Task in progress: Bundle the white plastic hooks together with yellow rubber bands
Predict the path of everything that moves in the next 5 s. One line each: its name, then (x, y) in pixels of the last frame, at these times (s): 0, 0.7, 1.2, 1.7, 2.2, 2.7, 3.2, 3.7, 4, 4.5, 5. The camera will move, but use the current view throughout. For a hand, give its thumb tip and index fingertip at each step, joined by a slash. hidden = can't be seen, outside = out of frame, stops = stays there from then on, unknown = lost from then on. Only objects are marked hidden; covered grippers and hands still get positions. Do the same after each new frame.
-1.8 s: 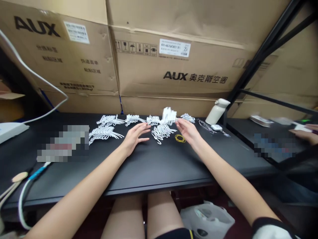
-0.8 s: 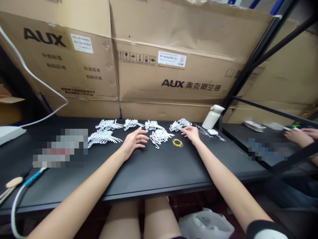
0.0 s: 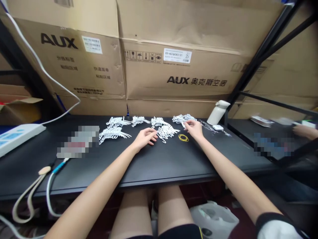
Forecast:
loose bunch of white plastic hooks: (166, 131) (166, 131) (166, 131) (166, 131) (166, 131) (166, 131) (166, 131) (166, 131) (156, 132) stops
single white plastic hook: hidden hidden hidden hidden (165, 132) (171, 124) (158, 128) (151, 121) hidden hidden hidden
single white plastic hook: hidden hidden hidden hidden hidden hidden hidden hidden (161, 132) (160, 134) (169, 133)
left hand: (159, 131)/(157, 133) (156, 128)/(154, 127) (153, 125)/(154, 128) (163, 142)/(165, 133) (158, 139)/(160, 131) (159, 140)/(160, 127) (161, 132)/(162, 124) (155, 122)/(154, 121) (157, 126)/(155, 124) stops
right hand: (184, 123)/(184, 125) (159, 130)/(161, 131) (166, 129)/(167, 129) (165, 133)/(164, 133) (168, 132)/(167, 133) (174, 125)/(174, 124) (161, 132)/(160, 132) (165, 132)/(163, 132) (168, 134)/(167, 134) (164, 135)/(165, 134) (175, 134)/(174, 133)

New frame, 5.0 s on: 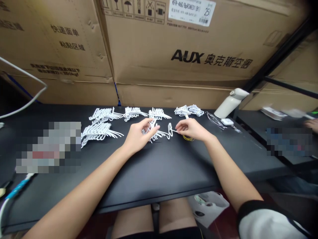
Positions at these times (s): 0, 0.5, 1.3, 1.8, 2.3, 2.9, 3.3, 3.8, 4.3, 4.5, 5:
single white plastic hook: (170, 131) (165, 121) hidden hidden hidden hidden hidden hidden hidden hidden hidden
left hand: (158, 128)/(155, 123) (153, 121)/(154, 120) (155, 122)/(155, 123) (155, 122)/(154, 125) (155, 122)/(154, 125) (156, 121)/(155, 125) (156, 121)/(156, 125) (156, 122)/(156, 127) (157, 123)/(158, 122) (158, 124)/(159, 118) (152, 118)/(153, 116)
right hand: (178, 133)/(176, 131) (174, 129)/(174, 123) (164, 131)/(165, 125) (163, 133)/(166, 128) (164, 133)/(165, 129) (165, 133)/(166, 129) (164, 133)/(166, 129) (162, 136)/(164, 131) (161, 137)/(164, 133) (161, 137)/(164, 134) (165, 130)/(165, 131)

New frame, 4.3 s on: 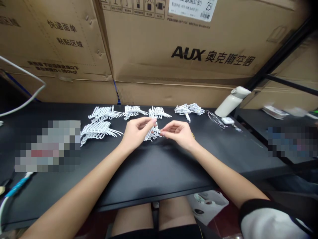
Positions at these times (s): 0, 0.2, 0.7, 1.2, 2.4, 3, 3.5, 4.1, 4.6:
loose bunch of white plastic hooks: (153, 132) (153, 132) (151, 130) (151, 131) (152, 130) (151, 131) (150, 131) (143, 127) (144, 127)
left hand: (157, 121)/(157, 120) (157, 122)/(158, 117) (151, 116)/(152, 115) (154, 119)/(154, 117) (157, 120)/(157, 117) (157, 120)/(157, 116) (158, 124)/(160, 119) (137, 108)/(140, 109) (140, 110)/(143, 109)
right hand: (161, 135)/(164, 132) (160, 135)/(163, 133) (164, 129)/(164, 129) (178, 129)/(177, 128) (162, 134)/(164, 130) (160, 133)/(161, 133) (158, 136)/(159, 135) (164, 129)/(161, 128) (165, 133)/(163, 130)

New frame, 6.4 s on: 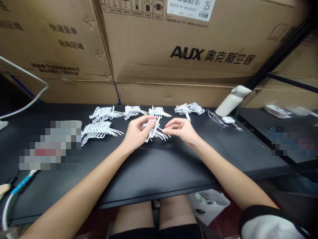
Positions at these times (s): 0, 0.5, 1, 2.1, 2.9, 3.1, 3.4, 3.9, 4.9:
loose bunch of white plastic hooks: (155, 131) (154, 133) (146, 128) (150, 130) (151, 128) (151, 128) (153, 131) (149, 136) (151, 138)
single white plastic hook: hidden hidden hidden (164, 112) (153, 124) hidden hidden hidden hidden
left hand: (157, 121)/(157, 120) (161, 127)/(161, 121) (147, 112)/(147, 111) (153, 118)/(153, 116) (154, 120)/(153, 116) (155, 121)/(154, 117) (159, 126)/(158, 121) (160, 127)/(159, 127) (163, 131)/(160, 130)
right hand: (164, 132)/(166, 128) (160, 138)/(162, 133) (161, 130)/(164, 130) (171, 120)/(173, 121) (162, 130)/(163, 132) (161, 131)/(162, 133) (159, 133)/(158, 140) (157, 140)/(156, 144) (155, 143)/(159, 147)

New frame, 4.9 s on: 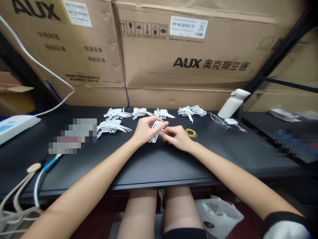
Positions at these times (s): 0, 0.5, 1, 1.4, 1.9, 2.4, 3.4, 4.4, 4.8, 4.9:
single white plastic hook: hidden hidden hidden (161, 129) (159, 131) (169, 121) (162, 118) hidden hidden hidden
left hand: (167, 124)/(164, 125) (158, 113)/(156, 117) (153, 109)/(153, 115) (151, 109)/(152, 115) (152, 109)/(153, 115) (158, 114)/(158, 119) (157, 113)/(158, 120) (157, 114)/(158, 121) (161, 117)/(161, 117) (162, 118)/(162, 117)
right hand: (160, 135)/(163, 140) (167, 125)/(163, 125) (164, 132)/(161, 130) (169, 132)/(167, 133) (168, 135)/(169, 133) (176, 125)/(176, 123) (170, 123)/(170, 121) (168, 127)/(166, 125) (165, 129)/(165, 127) (165, 130)/(165, 127)

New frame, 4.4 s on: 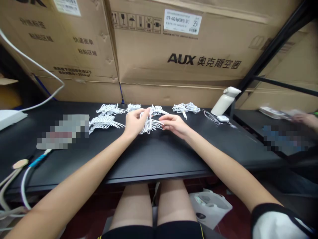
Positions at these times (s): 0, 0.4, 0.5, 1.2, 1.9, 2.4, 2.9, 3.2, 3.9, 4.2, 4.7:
left hand: (150, 109)/(151, 117) (154, 113)/(154, 113) (155, 114)/(155, 113) (155, 114)/(155, 115) (154, 114)/(155, 115) (154, 113)/(155, 115) (154, 113)/(154, 115) (154, 113)/(155, 115) (157, 115)/(158, 117) (157, 115)/(157, 121) (157, 116)/(157, 121)
right hand: (160, 123)/(159, 121) (158, 125)/(158, 123) (157, 125)/(158, 123) (156, 127)/(157, 125) (156, 127)/(157, 124) (156, 125)/(156, 126) (156, 125)/(156, 126) (156, 125)/(155, 127) (155, 128)/(154, 131) (155, 126)/(155, 133) (154, 130)/(155, 131)

